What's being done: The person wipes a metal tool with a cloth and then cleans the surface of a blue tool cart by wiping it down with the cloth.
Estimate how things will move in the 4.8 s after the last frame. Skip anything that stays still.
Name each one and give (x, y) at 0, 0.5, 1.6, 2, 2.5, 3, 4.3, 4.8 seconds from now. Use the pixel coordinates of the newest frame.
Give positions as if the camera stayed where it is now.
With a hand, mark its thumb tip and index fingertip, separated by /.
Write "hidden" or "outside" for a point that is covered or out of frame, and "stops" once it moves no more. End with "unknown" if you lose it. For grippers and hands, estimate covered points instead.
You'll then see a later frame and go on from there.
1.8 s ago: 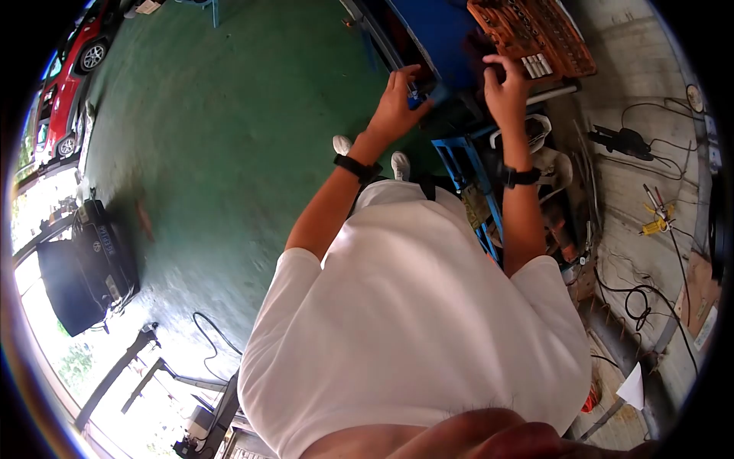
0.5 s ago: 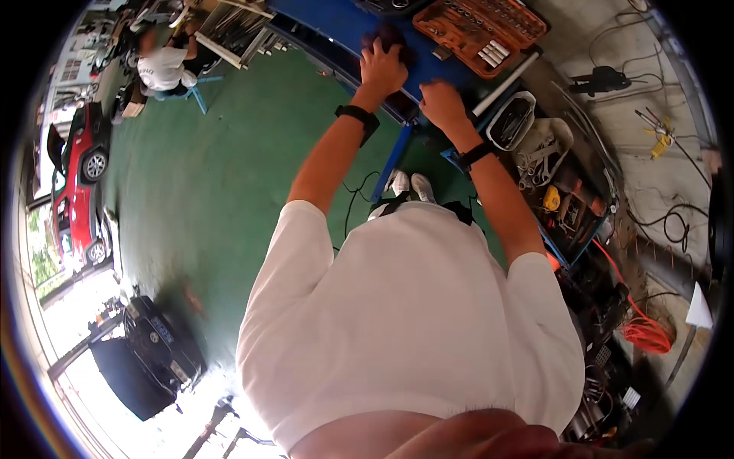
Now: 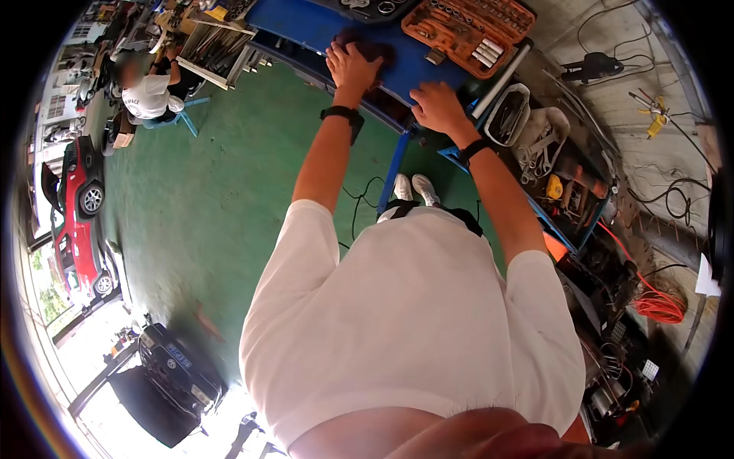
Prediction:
dark maroon cloth: (365, 53) (340, 46) (360, 59) (371, 64) (317, 35) (314, 36) (338, 38) (370, 67)
left hand: (381, 60)/(349, 41) (354, 51)/(325, 38) (372, 70)/(356, 53) (382, 75)/(363, 57) (324, 32)/(306, 21) (324, 34)/(313, 19) (347, 37)/(335, 25) (380, 76)/(375, 57)

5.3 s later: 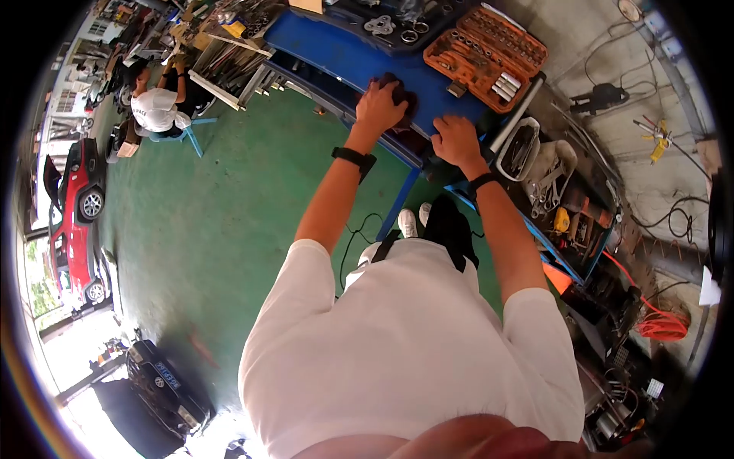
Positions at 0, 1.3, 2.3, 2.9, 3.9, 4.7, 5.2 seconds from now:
dark maroon cloth: (396, 100) (395, 80) (399, 94) (409, 80) (536, 132) (533, 101) (535, 102)
left hand: (406, 104)/(396, 83) (404, 84)/(399, 58) (403, 111)/(410, 86) (415, 94)/(418, 76) (469, 144)/(465, 119) (486, 166)/(493, 151) (489, 165)/(487, 157)
right hand: (440, 133)/(440, 128) (440, 134)/(441, 129) (440, 134)/(441, 128) (439, 133)/(442, 130) (533, 133)/(539, 115) (530, 113)/(528, 92) (534, 112)/(538, 88)

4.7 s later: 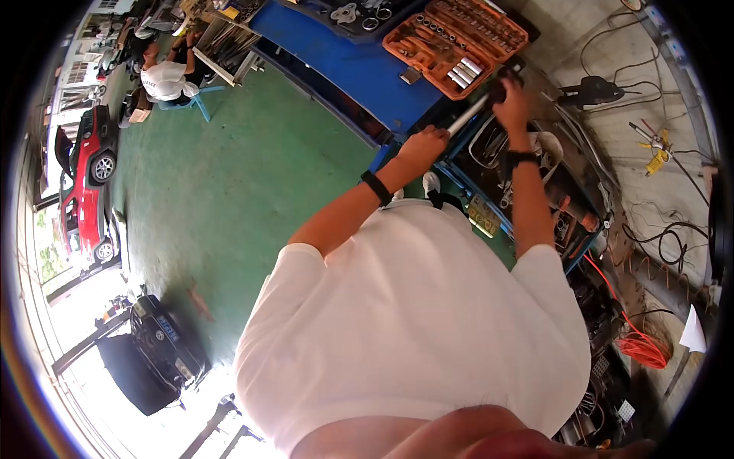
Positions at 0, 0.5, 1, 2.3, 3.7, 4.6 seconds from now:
dark maroon cloth: (502, 88) (506, 89) (462, 133) (355, 191) (354, 175) (339, 189)
blue cart door with scuffed paint: hidden hidden hidden (321, 95) (321, 95) (301, 89)
left hand: (435, 153)/(444, 138) (438, 152)/(437, 144) (438, 150)/(438, 142) (340, 223)/(342, 209) (323, 198)/(332, 196) (287, 124)/(295, 107)
right hand: (498, 100)/(497, 78) (505, 100)/(511, 75) (458, 139)/(467, 120) (361, 194)/(350, 184) (360, 183)/(349, 168) (336, 187)/(342, 182)

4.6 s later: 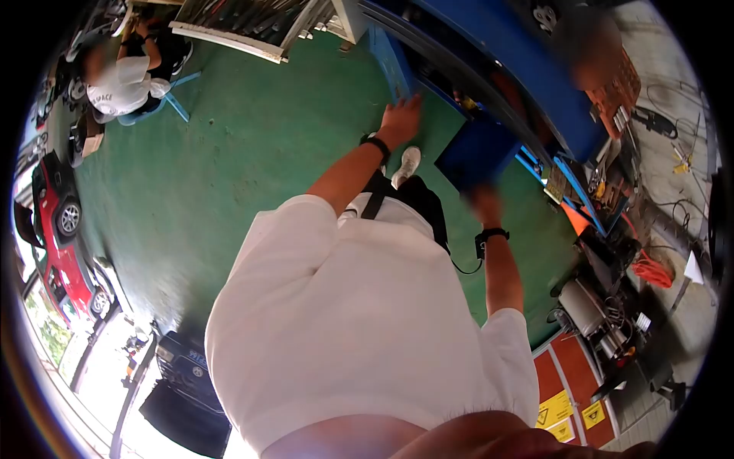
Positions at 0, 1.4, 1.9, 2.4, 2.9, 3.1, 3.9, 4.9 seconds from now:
dark maroon cloth: (474, 192) (352, 58) (346, 56) (334, 68) (313, 88) (348, 58) (342, 69) (367, 64)
blue cart door with scuffed paint: (392, 65) (343, 67) (336, 69) (332, 72) (326, 74) (326, 73) (331, 58) (344, 61)
left hand: (412, 120)/(420, 97) (317, 97)/(311, 89) (316, 96)/(309, 93) (317, 96)/(311, 95) (316, 95)/(309, 94) (315, 95)/(309, 93) (319, 104)/(310, 83) (350, 111)/(338, 96)
right hand: (470, 190)/(475, 184) (350, 61)/(351, 49) (346, 62)/(337, 48) (343, 70)/(328, 58) (325, 89)/(308, 79) (353, 61)/(343, 47) (346, 65)/(346, 48) (367, 66)/(364, 46)

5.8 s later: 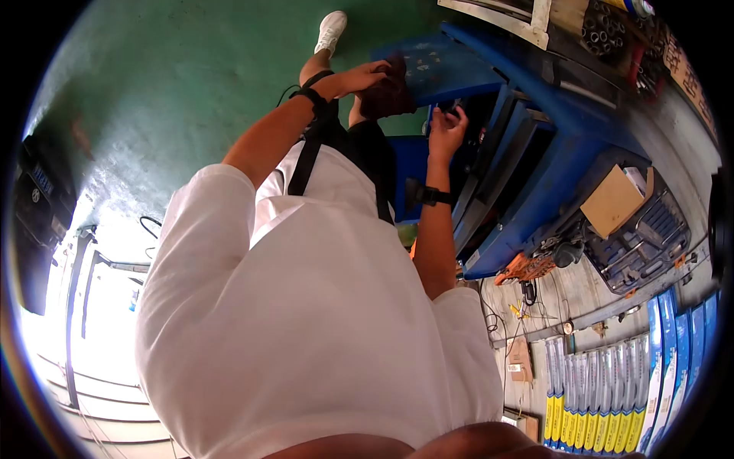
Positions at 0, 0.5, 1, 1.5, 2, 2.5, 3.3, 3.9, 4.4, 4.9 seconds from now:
dark maroon cloth: (388, 90) (434, 90) (398, 95) (431, 71) (443, 85) (420, 82) (430, 84) (457, 76) (434, 74) (413, 81)
blue cart door with scuffed paint: (436, 72) (439, 68) (440, 75) (447, 80) (451, 81) (451, 78) (451, 82) stops
left hand: (389, 81)/(395, 75) (450, 87)/(454, 73) (416, 92)/(418, 82) (444, 67)/(442, 62) (460, 72)/(455, 70) (440, 74)/(436, 68) (446, 77)/(437, 72) (467, 76)/(465, 66) (445, 72)/(444, 67) (422, 77)/(418, 71)
right hand: (440, 109)/(461, 107) (432, 108)/(446, 104) (433, 111)/(446, 109) (433, 113)/(443, 109) (438, 119)/(447, 115) (435, 115)/(443, 112) (434, 120)/(444, 117) (441, 134)/(447, 133) stops

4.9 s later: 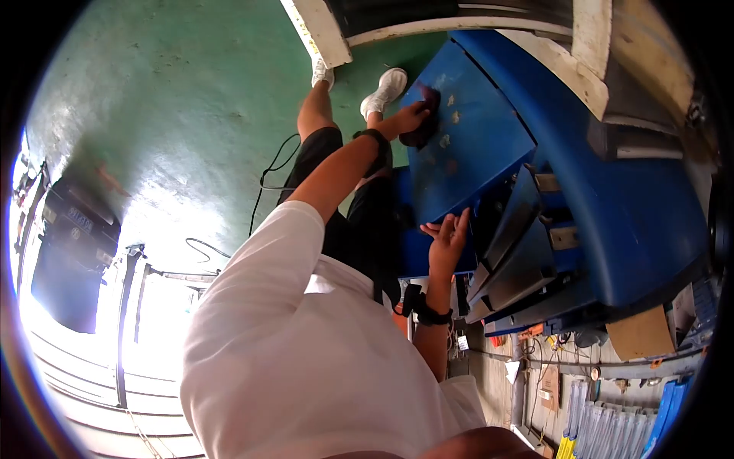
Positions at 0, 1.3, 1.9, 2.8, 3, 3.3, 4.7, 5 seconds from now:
dark maroon cloth: (421, 117) (470, 82) (400, 110) (475, 118) (474, 116) (444, 73) (363, 210) (430, 362)
blue cart door with scuffed paint: (464, 135) (457, 136) (453, 133) (452, 142) (451, 140) (455, 142) (471, 214) (477, 356)
left hand: (430, 111)/(427, 100) (484, 71)/(485, 67) (401, 104)/(405, 96) (467, 136)/(489, 120) (464, 129)/(482, 109) (446, 77)/(455, 64) (352, 218)/(376, 190) (415, 369)/(451, 337)
right hand: (448, 215)/(460, 206) (432, 209)/(442, 197) (429, 207)/(438, 193) (426, 205)/(432, 187) (428, 207)/(434, 189) (427, 207)/(434, 192) (378, 248)/(433, 222) (403, 380)/(458, 357)

